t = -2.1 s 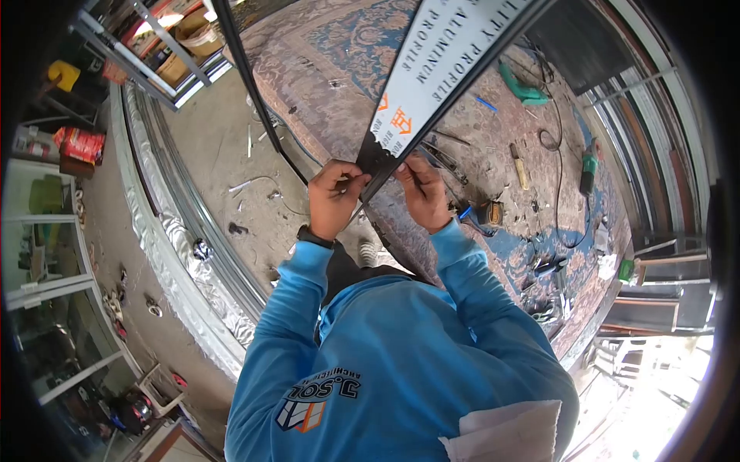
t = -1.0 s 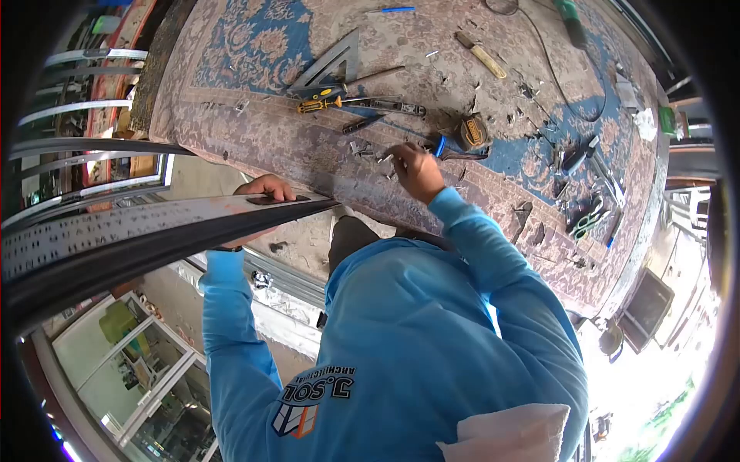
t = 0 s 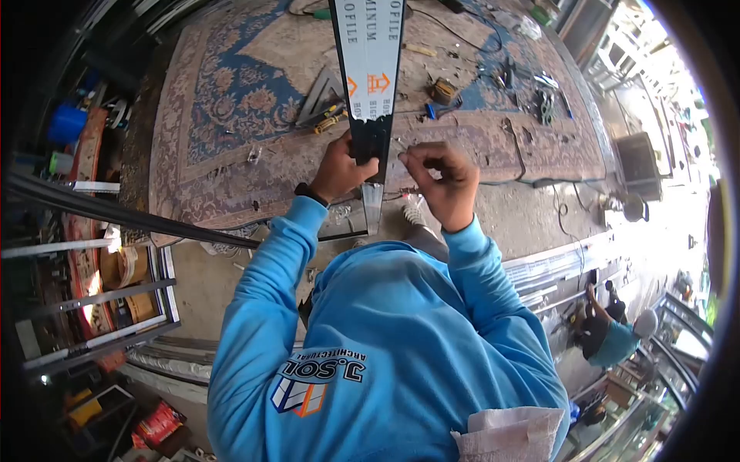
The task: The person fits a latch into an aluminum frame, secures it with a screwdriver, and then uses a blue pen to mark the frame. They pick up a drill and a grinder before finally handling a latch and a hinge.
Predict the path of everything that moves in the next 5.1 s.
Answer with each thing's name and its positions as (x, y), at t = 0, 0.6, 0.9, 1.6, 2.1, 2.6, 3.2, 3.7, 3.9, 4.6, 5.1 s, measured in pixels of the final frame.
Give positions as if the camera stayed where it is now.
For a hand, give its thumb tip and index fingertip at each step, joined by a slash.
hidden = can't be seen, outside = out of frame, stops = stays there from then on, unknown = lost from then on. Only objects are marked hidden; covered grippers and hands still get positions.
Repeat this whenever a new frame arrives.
black aluminum frame with printed film: (371, 92) (375, 87) (373, 83) (375, 78) (372, 81) (346, 85) (338, 97) (339, 90) (334, 94) (327, 98) (327, 101)
yellow and black screwdriver: (338, 117) (338, 117) (338, 117) (338, 117) (338, 117) hidden hidden (395, 238) (399, 240) (384, 242) (379, 237)
black latch: (367, 156) (365, 154) (363, 150) (364, 146) (363, 148) (370, 137) stops
left hand: (376, 163)/(377, 141) (375, 160)/(375, 141) (376, 160)/(377, 138) (374, 160)/(378, 138) (374, 157)/(362, 132) (343, 148)/(334, 122) (329, 132)/(329, 114) (422, 260)/(400, 250) (425, 261)/(406, 250) (392, 267)/(397, 254) (401, 269)/(385, 263)
right hand: (406, 161)/(415, 155) (389, 170)/(397, 163) (378, 154)/(384, 148) (373, 140)/(382, 113) (373, 140)/(375, 120) (373, 142)/(374, 116) (372, 147)/(373, 117) (370, 149)/(373, 119) (372, 146)/(373, 116) stops

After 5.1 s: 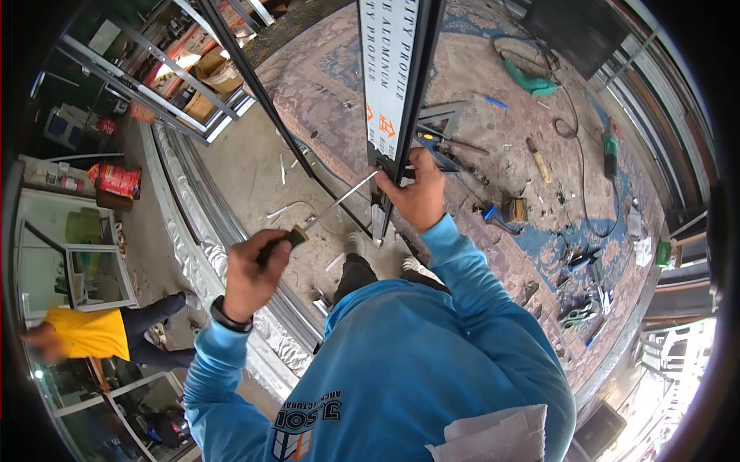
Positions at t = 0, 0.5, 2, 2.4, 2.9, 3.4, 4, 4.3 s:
black aluminum frame with printed film: (387, 115) (391, 113) (388, 113) (387, 114) (389, 117) (377, 109) (390, 130) (390, 130)
yellow and black screwdriver: (308, 225) (311, 226) (294, 243) (302, 218) (316, 229) (315, 219) (314, 224) (278, 226)
left hand: (286, 252)/(284, 238) (299, 243)/(291, 226) (277, 268)/(278, 250) (290, 252)/(283, 229) (289, 259)/(293, 244) (293, 259)/(293, 235) (282, 259)/(285, 234) (253, 249)/(264, 234)
right hand: (377, 173)/(404, 157) (379, 175)/(406, 158) (379, 171)/(396, 159) (379, 173)/(398, 158) (379, 176)/(400, 160) (385, 192)/(397, 170) (406, 211)/(419, 190) (481, 228)/(491, 224)

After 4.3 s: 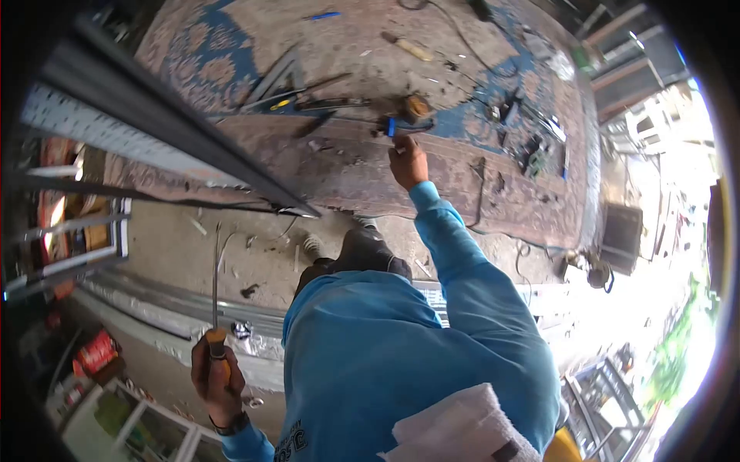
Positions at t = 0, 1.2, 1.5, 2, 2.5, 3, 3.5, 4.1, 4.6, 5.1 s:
yellow and black screwdriver: (215, 323) (270, 297) (282, 307) (258, 318) (252, 327) (253, 316) (267, 298) (263, 287) (263, 285) (273, 282)
left hand: (217, 357)/(214, 332) (275, 316)/(269, 306) (291, 326)/(281, 318) (269, 342)/(257, 329) (254, 357)/(242, 338) (253, 342)/(250, 323) (261, 318)/(264, 303) (264, 305)/(257, 291) (257, 310)/(256, 297) (273, 316)/(273, 306)
right hand: (393, 149)/(400, 138) (308, 64)/(307, 62) (215, 114)/(215, 112) (253, 107)/(252, 107) (298, 232)/(288, 235) (268, 224)/(260, 228) (282, 217)/(275, 221) (275, 220)/(274, 222) (270, 230)/(272, 228) (268, 228)/(268, 229)

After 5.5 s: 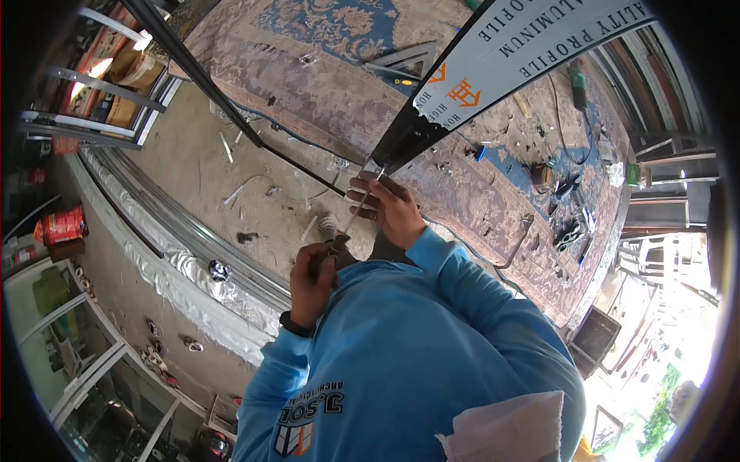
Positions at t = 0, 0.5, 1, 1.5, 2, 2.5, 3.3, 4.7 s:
black aluminum frame with printed film: (449, 95) (448, 96) (451, 98) (458, 99) (462, 95) (448, 89) (437, 94) (409, 75)
yellow and black screwdriver: (343, 233) (343, 233) (345, 235) (341, 232) (346, 236) (338, 234) (348, 227) (323, 169)
left hand: (328, 260)/(327, 252) (330, 265)/(330, 250) (337, 260)/(327, 243) (337, 257)/(331, 237) (336, 264)/(330, 245) (338, 259)/(331, 238) (344, 258)/(333, 235) (318, 193)/(328, 179)
right hand: (373, 180)/(362, 182) (387, 175)/(400, 152) (388, 166)/(397, 150) (392, 161)/(395, 149) (392, 157)/(395, 149) (390, 163)/(394, 150) (395, 142)/(401, 130) (360, 208)/(356, 200)

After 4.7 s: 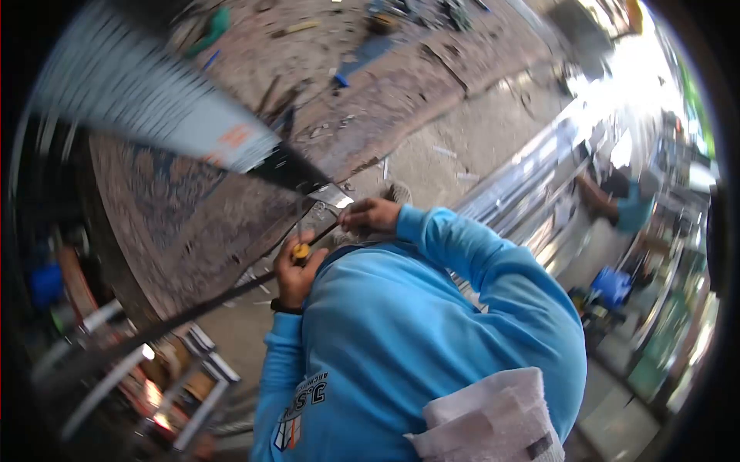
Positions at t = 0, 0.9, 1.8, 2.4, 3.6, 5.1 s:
black aluminum frame with printed film: (237, 144) (256, 129) (324, 2) stops
yellow and black screwdriver: (301, 243) (238, 263) (283, 267) (380, 53) hidden outside
small metal hinge: hidden hidden hidden hidden (415, 1) outside
small metal hinge: hidden hidden hidden hidden (401, 4) outside
left hand: (320, 254)/(310, 241) (258, 257)/(254, 267) (293, 261)/(290, 261) (368, 99)/(354, 89) (394, 3)/(396, 1) outside
right hand: (348, 219)/(342, 219) (425, 199)/(427, 200) (363, 210)/(355, 220) (431, 71)/(425, 66) (413, 1)/(410, 3) outside

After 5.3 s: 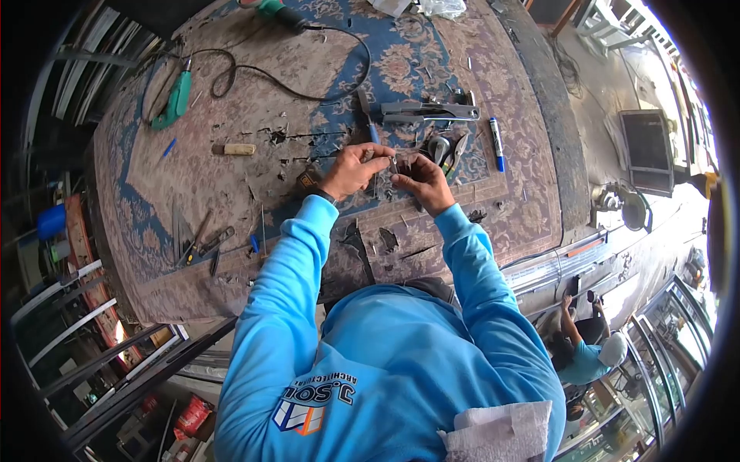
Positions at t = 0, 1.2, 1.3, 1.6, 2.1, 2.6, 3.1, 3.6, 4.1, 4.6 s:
small metal hinge: (394, 165) (402, 174) (402, 175) (417, 180) (407, 176) (357, 158) (345, 187) (350, 230) (341, 249) (339, 259)
small metal hinge: (368, 156) (380, 172) (380, 173) (350, 167) (360, 151) (294, 173) (298, 226) (306, 246) (300, 265) (295, 274)
left hand: (386, 159)/(388, 155) (389, 173)/(383, 169) (388, 173)/(382, 169) (354, 165)/(351, 160) (366, 156)/(356, 155) (287, 159)/(298, 156) (276, 216)/(304, 201) (287, 232)/(314, 220) (282, 252)/(305, 240) (275, 264)/(300, 250)
right hand: (398, 175)/(401, 166) (395, 183)/(399, 170) (395, 184)/(399, 171) (410, 187)/(409, 176) (400, 183)/(397, 183) (349, 166)/(358, 160) (365, 150)/(327, 174) (375, 192)/(331, 216) (358, 211)/(320, 235) (352, 221)/(317, 244)

